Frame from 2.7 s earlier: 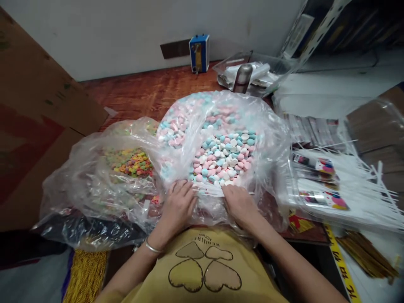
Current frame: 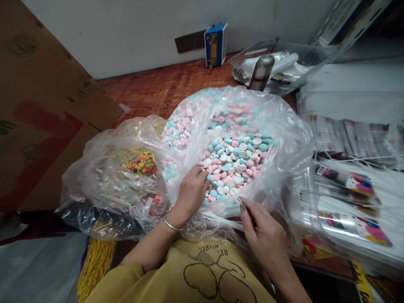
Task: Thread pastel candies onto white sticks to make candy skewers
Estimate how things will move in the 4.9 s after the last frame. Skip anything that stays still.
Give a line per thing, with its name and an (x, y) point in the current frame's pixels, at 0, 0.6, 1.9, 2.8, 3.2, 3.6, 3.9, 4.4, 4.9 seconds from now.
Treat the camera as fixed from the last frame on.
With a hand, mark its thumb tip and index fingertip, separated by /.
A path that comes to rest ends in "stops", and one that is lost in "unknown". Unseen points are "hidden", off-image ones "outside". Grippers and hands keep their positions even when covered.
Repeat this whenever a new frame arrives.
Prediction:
white stick: (237, 197) (235, 197) (226, 184) (223, 186) (225, 188) (226, 191) (227, 191) (226, 194) (215, 194)
blue and white candy: hidden hidden (219, 173) (217, 172) (220, 174) (223, 177) (225, 180) (224, 187) (213, 185)
left hand: (208, 181)/(210, 178) (202, 167)/(208, 166) (221, 172)/(220, 168) (221, 171)/(217, 167) (224, 174)/(221, 168) (227, 177)/(225, 172) (226, 183)/(226, 176) (181, 188)/(182, 175) (151, 167)/(156, 164)
right hand: (243, 209)/(237, 201) (241, 206)/(233, 200) (233, 199)/(225, 184) (230, 201)/(223, 187) (231, 199)/(224, 188) (228, 198)/(223, 196) (225, 193)/(225, 196) (222, 200)/(223, 200) (212, 201)/(214, 202)

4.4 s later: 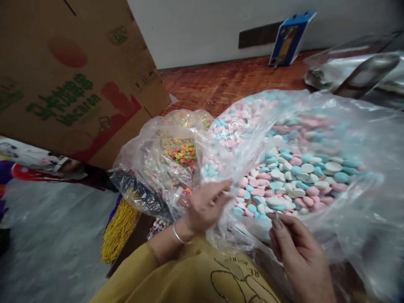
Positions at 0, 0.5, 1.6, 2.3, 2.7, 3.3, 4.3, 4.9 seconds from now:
white stick: (277, 216) (262, 211) (240, 202) (254, 211) (269, 230) (306, 232) (298, 231) (280, 234)
blue and white candy: (275, 207) (260, 200) (236, 191) (249, 199) (270, 219) (306, 222) (298, 220) (278, 223)
orange gummy candy: hidden hidden (230, 180) (251, 192) (269, 212) (307, 213) (298, 212) (275, 214)
left hand: (226, 191)/(230, 179) (189, 159)/(194, 157) (230, 180)/(225, 173) (251, 192)/(245, 183) (277, 214)/(273, 211) (254, 191)/(255, 187) (254, 193)/(258, 194) (265, 195)/(262, 187)
right hand: (272, 221)/(269, 220) (258, 217)/(255, 218) (244, 208)/(234, 207) (260, 223)/(247, 214) (273, 240)/(260, 223) (304, 232)/(288, 231) (302, 234)/(279, 228) (284, 239)/(268, 242)

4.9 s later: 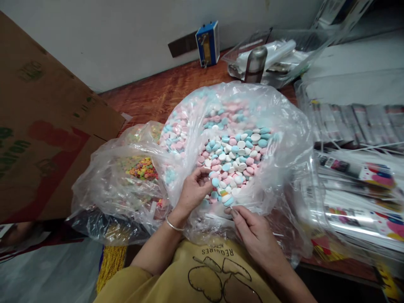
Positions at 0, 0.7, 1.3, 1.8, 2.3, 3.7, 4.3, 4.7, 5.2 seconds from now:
white stick: (231, 209) (229, 201) (229, 207) (230, 205) (228, 203) (220, 199) (220, 199) (195, 212) (201, 213)
blue and white candy: (228, 200) (226, 192) (225, 199) (226, 197) (224, 195) (217, 193) (218, 192) (191, 205) (197, 206)
orange gummy candy: (225, 194) (224, 185) (222, 192) (223, 190) (221, 188) (215, 186) (215, 186) (187, 199) (193, 199)
pink, white and blue candy: hidden (219, 181) (215, 176) (217, 177) (217, 179) (212, 180) (213, 179) (182, 193) (190, 195)
green gummy candy: hidden hidden hidden hidden hidden hidden hidden (164, 179) (181, 189)
left hand: (215, 181)/(213, 174) (221, 184)/(217, 180) (215, 178)/(211, 174) (219, 179)/(213, 175) (221, 181)/(216, 178) (146, 166)/(149, 164) (147, 164)/(147, 160) (161, 181)/(164, 176) (183, 195)/(180, 186)
right hand: (232, 212)/(226, 220) (231, 204)/(223, 204) (229, 211)/(222, 213) (230, 206)/(221, 211) (227, 203)/(219, 207) (217, 203)/(223, 217) (218, 203)/(222, 216) (195, 216)/(198, 228) (201, 216)/(207, 230)

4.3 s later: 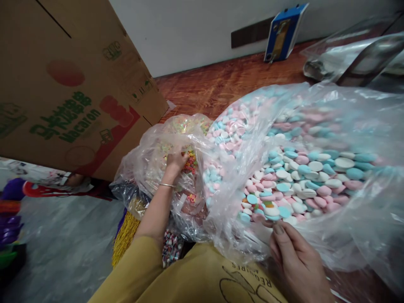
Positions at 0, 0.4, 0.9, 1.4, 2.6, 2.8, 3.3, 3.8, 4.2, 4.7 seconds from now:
white stick: (275, 223) (244, 228) (253, 232) (256, 233) (269, 236) (271, 239) (323, 241) (337, 246) (334, 241) (330, 239)
blue and white candy: (272, 214) (240, 218) (248, 222) (252, 223) (266, 222) (270, 226) (321, 228) (334, 232) (333, 229) (326, 227)
orange gummy candy: (269, 205) (235, 209) (243, 212) (248, 214) (263, 214) (268, 218) (321, 218) (333, 221) (330, 218) (325, 217)
pink, white and blue candy: (267, 196) (231, 201) (239, 205) (244, 205) (261, 206) (267, 211) (319, 209) (332, 212) (329, 208) (323, 207)
green gummy candy: hidden (213, 179) (234, 197) (242, 199) hidden hidden (319, 199) (331, 202) (328, 199) (322, 198)
left hand: (186, 155)/(187, 151) (213, 181)/(211, 174) (237, 205)/(232, 192) (240, 197)/(237, 189) (264, 190)/(267, 201) (275, 198)/(274, 211) (291, 196)/(290, 192) (284, 181)/(287, 182) (281, 173)/(281, 170) (276, 175)/(284, 174)
right hand: (273, 228)/(271, 243) (247, 234)/(245, 247) (254, 237)/(256, 255) (258, 237)/(254, 252) (275, 246)/(264, 250) (275, 245)/(261, 243) (324, 249)/(303, 250) (342, 255)/(315, 253) (340, 251)/(316, 253) (334, 249)/(312, 250)

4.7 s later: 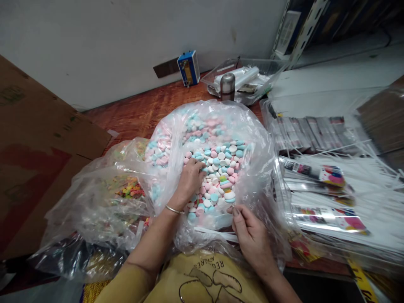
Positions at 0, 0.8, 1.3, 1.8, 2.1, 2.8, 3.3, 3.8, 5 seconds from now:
white stick: (233, 205) (226, 209) (225, 212) (220, 212) (222, 213) (215, 217) (213, 224) (185, 231) (107, 249)
blue and white candy: (230, 198) (221, 201) (221, 204) (216, 203) (216, 205) (209, 211) (205, 220) (172, 230) (121, 235)
orange gummy candy: (228, 191) (217, 195) (218, 197) (213, 196) (214, 198) (206, 203) hidden hidden (126, 231)
pink, white and blue candy: (225, 184) (214, 189) (215, 192) (209, 191) (211, 192) (203, 198) (197, 208) (163, 221) (130, 228)
green gummy candy: (223, 178) (211, 184) (214, 186) (207, 186) (209, 186) (202, 192) hidden hidden (133, 225)
white and blue candy: hidden (207, 177) (210, 180) (206, 180) (208, 181) (201, 186) (191, 194) (155, 210) (137, 221)
left hand: (203, 171)/(208, 169) (205, 179)/(205, 173) (210, 182)/(209, 178) (204, 174)/(205, 175) (204, 176)/(208, 180) (187, 180)/(198, 188) (180, 197)/(190, 195) (126, 225)/(139, 217) (186, 229)/(190, 227)
right hand: (234, 211)/(228, 219) (224, 214)/(221, 223) (220, 214)/(217, 222) (216, 215)/(215, 226) (217, 218)/(214, 227) (210, 221)/(208, 222) (203, 238)/(204, 244) (167, 251)/(166, 247) (234, 236)/(231, 236)

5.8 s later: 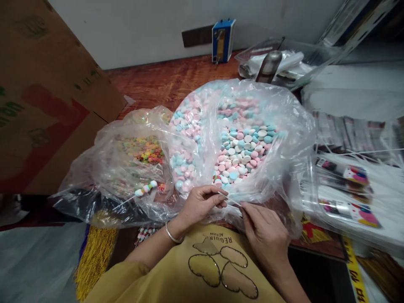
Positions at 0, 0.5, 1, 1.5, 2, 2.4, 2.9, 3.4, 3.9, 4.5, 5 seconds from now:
white stick: (232, 201) (239, 210) (288, 198) (251, 209) (247, 208) (246, 205) (234, 192) (227, 186) (225, 185) (228, 187) (228, 188)
blue and white candy: hidden hidden hidden hidden hidden hidden hidden (219, 172) (219, 172) (224, 174) (225, 178)
left hand: (227, 196)/(227, 195) (212, 192)/(214, 192) (219, 185)/(223, 178) (211, 173)/(216, 170) (213, 173)/(215, 170) (214, 177)/(214, 174) (213, 172)/(216, 168) (221, 172)/(218, 168) (221, 172)/(217, 168) (227, 176)/(224, 172) (227, 182)/(228, 176)
right hand: (245, 211)/(239, 206) (250, 213)/(240, 209) (284, 206)/(263, 202) (268, 205)/(249, 208) (260, 202)/(244, 206) (256, 201)/(240, 203) (235, 199)/(228, 185) (232, 196)/(223, 183) (233, 197)/(224, 185) (231, 196)/(222, 188) (230, 192)/(223, 193)

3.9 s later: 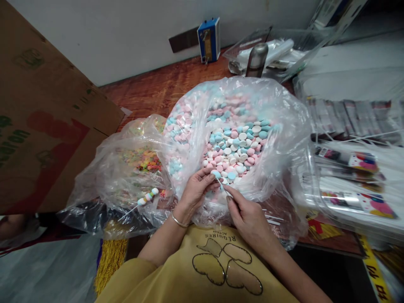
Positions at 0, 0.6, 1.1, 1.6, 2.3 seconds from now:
white stick: (222, 187) (225, 189) (225, 190) (220, 191) (205, 196)
blue and white candy: (216, 174) (221, 176) (222, 180) (217, 184) (201, 188)
left hand: (217, 174)/(214, 170) (223, 178)/(220, 174) (224, 183)/(225, 177) (159, 174)/(163, 168) (157, 169)/(158, 167)
right hand: (231, 199)/(222, 186) (229, 197)/(221, 189) (227, 193)/(222, 195) (218, 195)/(219, 200) (204, 199)/(205, 205)

